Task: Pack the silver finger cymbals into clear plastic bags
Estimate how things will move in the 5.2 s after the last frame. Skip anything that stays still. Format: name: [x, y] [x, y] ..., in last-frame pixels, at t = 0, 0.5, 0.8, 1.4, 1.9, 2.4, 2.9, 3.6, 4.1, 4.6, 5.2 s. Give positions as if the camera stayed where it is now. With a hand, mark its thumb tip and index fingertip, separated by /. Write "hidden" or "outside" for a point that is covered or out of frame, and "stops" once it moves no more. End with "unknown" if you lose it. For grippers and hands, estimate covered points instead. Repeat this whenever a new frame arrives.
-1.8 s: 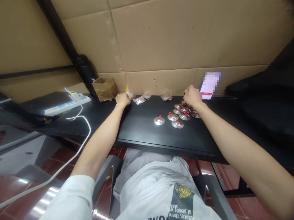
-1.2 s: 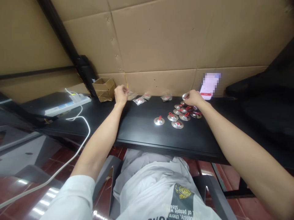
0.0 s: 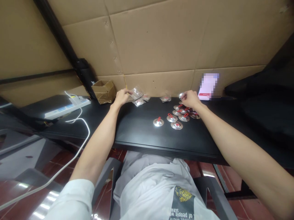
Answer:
silver finger cymbal with red loop: [182, 96] [182, 96] [182, 95] [173, 87] [166, 92] [157, 95] [155, 95] [159, 95] [157, 104] [157, 100] [157, 97]
clear plastic bag: [135, 94] [132, 92] [132, 90] [146, 110] [146, 110] [146, 110] [146, 110] [146, 110] [147, 114] [146, 106] [148, 106]
left hand: [127, 96]/[133, 94] [130, 99]/[130, 91] [130, 96]/[131, 89] [149, 106]/[150, 100] [159, 97]/[154, 99] [156, 89]/[157, 97] [156, 92]/[157, 95] [154, 109]/[154, 106] [151, 114]/[150, 108] [153, 102]/[150, 101] [154, 101]/[154, 99]
right hand: [184, 102]/[181, 100] [184, 102]/[181, 100] [184, 101]/[181, 99] [169, 92]/[172, 90] [161, 94]/[163, 95] [159, 102]/[158, 101] [161, 102]/[156, 95] [160, 95]/[163, 101] [157, 104]/[159, 107] [157, 99]/[160, 104] [158, 97]/[162, 102]

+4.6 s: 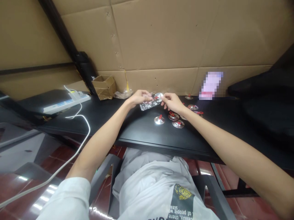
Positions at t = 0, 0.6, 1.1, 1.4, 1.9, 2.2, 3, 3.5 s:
clear plastic bag: [148, 103] [150, 103] [152, 106] [153, 103] [153, 100] [155, 99] [159, 99] [159, 97]
left hand: [155, 100]/[152, 98] [156, 98]/[155, 96] [159, 102]/[160, 98] [159, 97]/[157, 94] [159, 90]/[155, 90] [158, 89]/[155, 88] [155, 96]/[157, 93] [158, 93]/[158, 93]
right hand: [159, 96]/[162, 102] [160, 94]/[164, 100] [157, 100]/[160, 104] [159, 96]/[162, 95] [158, 96]/[160, 92] [159, 93]/[163, 94] [163, 96]/[163, 94] [165, 93]/[164, 93]

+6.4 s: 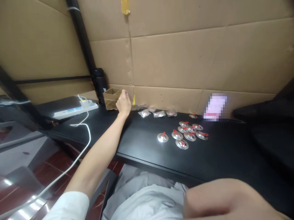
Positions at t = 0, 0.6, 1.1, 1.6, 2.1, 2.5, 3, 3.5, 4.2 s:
silver finger cymbal with red loop: [193, 116] [193, 116] [193, 116] hidden hidden hidden hidden [180, 111] [178, 111]
silver finger cymbal with red loop: [184, 124] [184, 124] [184, 124] [184, 124] [184, 124] [183, 120] [182, 116] [178, 111] [177, 112]
clear plastic bag: [129, 98] [132, 100] [118, 89] [152, 106] [160, 124] [151, 120] [151, 120] hidden hidden
left hand: [129, 95]/[129, 93] [133, 99]/[130, 94] [120, 90]/[118, 87] [151, 105]/[149, 105] [168, 125]/[165, 125] [189, 129]/[191, 128] [180, 116]/[184, 116] [177, 107]/[181, 108] [177, 110]/[180, 109]

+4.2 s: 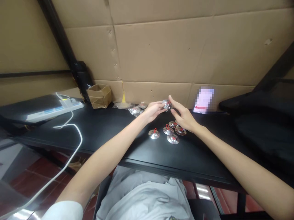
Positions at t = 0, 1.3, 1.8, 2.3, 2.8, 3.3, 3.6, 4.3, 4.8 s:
silver finger cymbal with red loop: [167, 105] [163, 113] [159, 115] [161, 113] [162, 111] [161, 113] [159, 113] [156, 121] [158, 115]
clear plastic bag: hidden [153, 116] [146, 123] [151, 120] [155, 119] [155, 121] [156, 123] [155, 122] [158, 110]
left hand: [166, 104]/[168, 102] [156, 126]/[154, 115] [156, 121]/[154, 121] [158, 110]/[157, 118] [158, 106]/[160, 117] [162, 113]/[164, 116] [163, 119]/[166, 111] [164, 113]/[164, 106] [161, 105]/[161, 98]
right hand: [171, 109]/[168, 96] [164, 111]/[168, 115] [161, 114]/[164, 117] [163, 112]/[165, 116] [164, 110]/[167, 114] [164, 112]/[165, 115] [162, 114]/[164, 116] [161, 113]/[159, 117] [160, 113]/[162, 111]

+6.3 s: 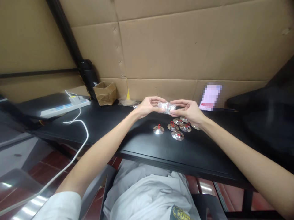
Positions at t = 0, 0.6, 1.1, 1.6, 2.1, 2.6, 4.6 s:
silver finger cymbal with red loop: [166, 107] [153, 106] hidden hidden hidden hidden hidden
clear plastic bag: [166, 107] [153, 106] hidden hidden hidden hidden hidden
silver finger cymbal with red loop: [158, 130] [158, 130] [158, 130] [161, 129] [160, 122] [165, 106] hidden
silver finger cymbal with red loop: [173, 127] [173, 127] [172, 127] [173, 123] [173, 116] [167, 106] [169, 109]
left hand: [165, 112]/[165, 102] [151, 108]/[153, 101] [158, 120]/[160, 115] [162, 131]/[165, 127] [164, 121]/[162, 121] [165, 107]/[167, 106] [125, 99]/[126, 97]
right hand: [171, 112]/[171, 103] [177, 111]/[176, 104] [173, 128]/[170, 124] [172, 123]/[173, 124] [171, 114]/[175, 116] [171, 106]/[173, 109] [170, 108]/[174, 114]

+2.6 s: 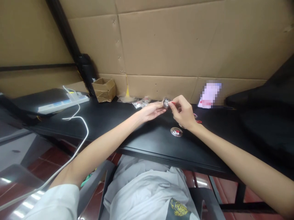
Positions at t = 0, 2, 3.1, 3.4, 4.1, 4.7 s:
silver finger cymbal with red loop: [167, 103] [168, 107] [131, 95] [129, 95] [150, 76] [174, 96]
clear plastic bag: hidden [129, 99] [126, 94] [121, 91] [139, 83] [155, 107]
left hand: [165, 105]/[167, 103] [125, 96]/[126, 94] [122, 90]/[124, 90] [113, 88]/[115, 88] [133, 90]/[138, 84] [160, 106]/[159, 101]
right hand: [171, 103]/[173, 106] [170, 105]/[173, 111] [132, 91]/[130, 92] [131, 94]/[130, 94] [154, 76]/[152, 78] [178, 96]/[176, 100]

